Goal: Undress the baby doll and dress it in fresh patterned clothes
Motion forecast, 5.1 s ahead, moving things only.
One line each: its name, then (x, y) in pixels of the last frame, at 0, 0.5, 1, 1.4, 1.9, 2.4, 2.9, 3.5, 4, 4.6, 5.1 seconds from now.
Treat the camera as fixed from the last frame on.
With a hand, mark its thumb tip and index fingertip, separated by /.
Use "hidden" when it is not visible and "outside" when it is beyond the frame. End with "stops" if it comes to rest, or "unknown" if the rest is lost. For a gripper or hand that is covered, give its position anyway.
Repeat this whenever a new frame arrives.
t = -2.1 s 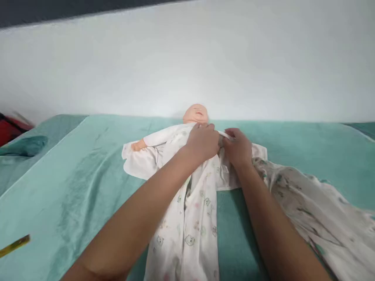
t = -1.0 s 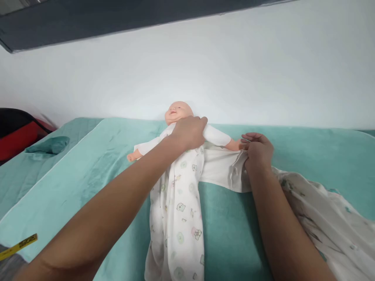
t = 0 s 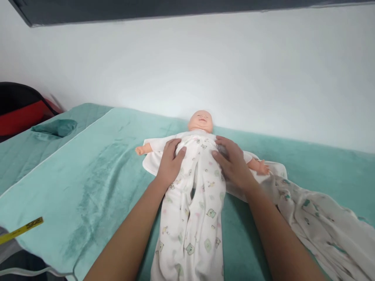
white baby pants with pale green print: (193, 203) (192, 211) (192, 221) (190, 231) (189, 235) (191, 244) (184, 256) (182, 269) (186, 268) outside hidden
left hand: (185, 149)/(184, 141) (192, 152)/(185, 150) (190, 153)/(176, 165) (191, 156)/(175, 166) (184, 169)/(179, 168) (180, 192)/(175, 191) (178, 220)/(172, 195) (169, 220)/(167, 213) outside/(181, 243) outside outside
right hand: (215, 153)/(216, 144) (209, 158)/(217, 154) (207, 160)/(211, 152) (213, 162)/(222, 168) (217, 185)/(225, 189) (222, 198)/(227, 201) (212, 216)/(222, 205) (211, 243)/(220, 232) outside/(215, 246) outside outside

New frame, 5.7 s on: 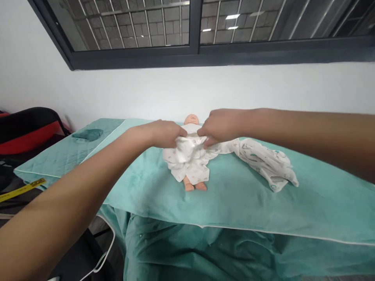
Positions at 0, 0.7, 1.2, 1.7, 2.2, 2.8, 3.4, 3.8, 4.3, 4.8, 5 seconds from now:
white baby pants with pale green print: (189, 158) (187, 155) (191, 165) (188, 154) (176, 131) (169, 141) (173, 145) (173, 131) (181, 147) (171, 165) (164, 169)
left hand: (176, 155)/(181, 151) (174, 115)/(171, 113) (171, 144)/(166, 140) (162, 113)/(153, 121) (143, 90)/(142, 78) (172, 72)/(172, 54) (172, 111)/(166, 80) (176, 134)/(176, 126) (177, 144)/(180, 135) (162, 160)/(169, 161) (160, 159)/(163, 161)
right hand: (199, 148)/(207, 139) (174, 128)/(188, 125) (204, 133)/(217, 125) (197, 122)/(217, 120) unknown

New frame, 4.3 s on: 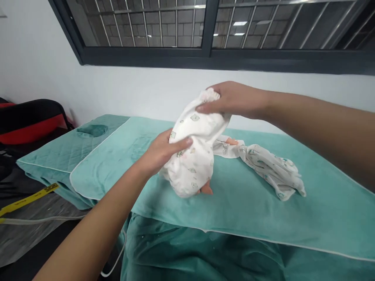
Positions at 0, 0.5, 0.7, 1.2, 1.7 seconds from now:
baby doll with white cloth body: (206, 188) (206, 188) (206, 188) (198, 139) (186, 123)
white baby pants with pale green print: (193, 148) (178, 166) (170, 169) (169, 174) (169, 174)
left hand: (194, 145)/(194, 136) (170, 160)/(175, 162) (167, 159)/(170, 161) (183, 145)/(182, 145) (183, 126)/(186, 131)
right hand: (199, 113)/(200, 109) (173, 149)/(172, 141) (173, 182)/(169, 176) (199, 130)/(205, 126) (190, 118)/(190, 123)

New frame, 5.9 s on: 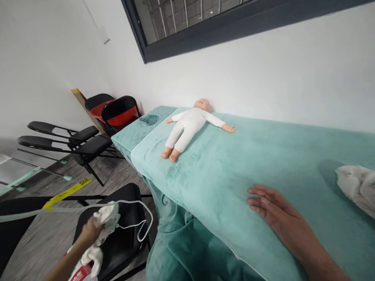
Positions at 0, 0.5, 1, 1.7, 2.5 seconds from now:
white baby shirt with teal print: (359, 186) (359, 186) (359, 186) outside (321, 192)
white baby pants with teal print: hidden outside outside outside (362, 216)
right hand: (262, 198)/(255, 188) (279, 201)/(275, 194) outside (367, 201)/outside (277, 195)/(272, 184)

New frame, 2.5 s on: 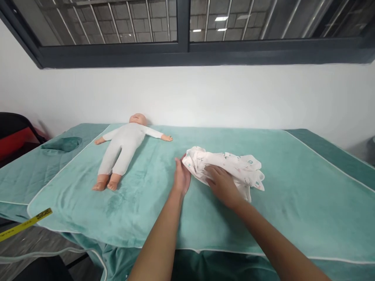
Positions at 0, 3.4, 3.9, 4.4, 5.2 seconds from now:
white baby shirt with teal print: (223, 168) hidden (198, 206) (237, 191) (226, 204)
white baby pants with teal print: (237, 173) (269, 184) stops
right hand: (208, 180)/(203, 173) (204, 193)/(201, 182) (219, 171)/(224, 173) (245, 150)/(252, 152) (249, 161)/(237, 157)

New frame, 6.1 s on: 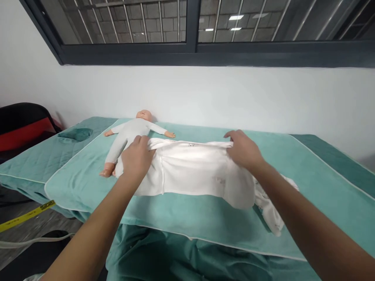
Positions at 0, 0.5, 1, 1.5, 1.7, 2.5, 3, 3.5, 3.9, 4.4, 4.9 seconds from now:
white baby shirt with teal print: (192, 168) (188, 169) (190, 161) (190, 161) (190, 162) (192, 158) (193, 158) (188, 156) (187, 158) (190, 159) (190, 159)
white baby pants with teal print: (271, 209) (271, 209) (271, 209) (271, 209) (271, 209) (271, 209) (271, 209) (271, 209) (271, 209) (271, 209) (272, 176)
left hand: (151, 151)/(148, 145) (181, 161)/(180, 160) (180, 152)/(181, 142) (183, 152)/(181, 144) (184, 156)/(182, 148) (187, 146)/(184, 139) (188, 149)/(184, 144) (202, 172)/(202, 163) (202, 180)/(204, 180) (198, 175)/(195, 181) (197, 173)/(194, 180)
right hand: (233, 150)/(225, 139) (193, 161)/(195, 157) (200, 153)/(204, 144) (199, 151)/(203, 145) (199, 154)/(198, 148) (200, 147)/(203, 140) (201, 146)/(202, 141) (199, 149)/(197, 146) (196, 157)/(196, 150) (207, 186)/(201, 179) (246, 169)/(250, 161)

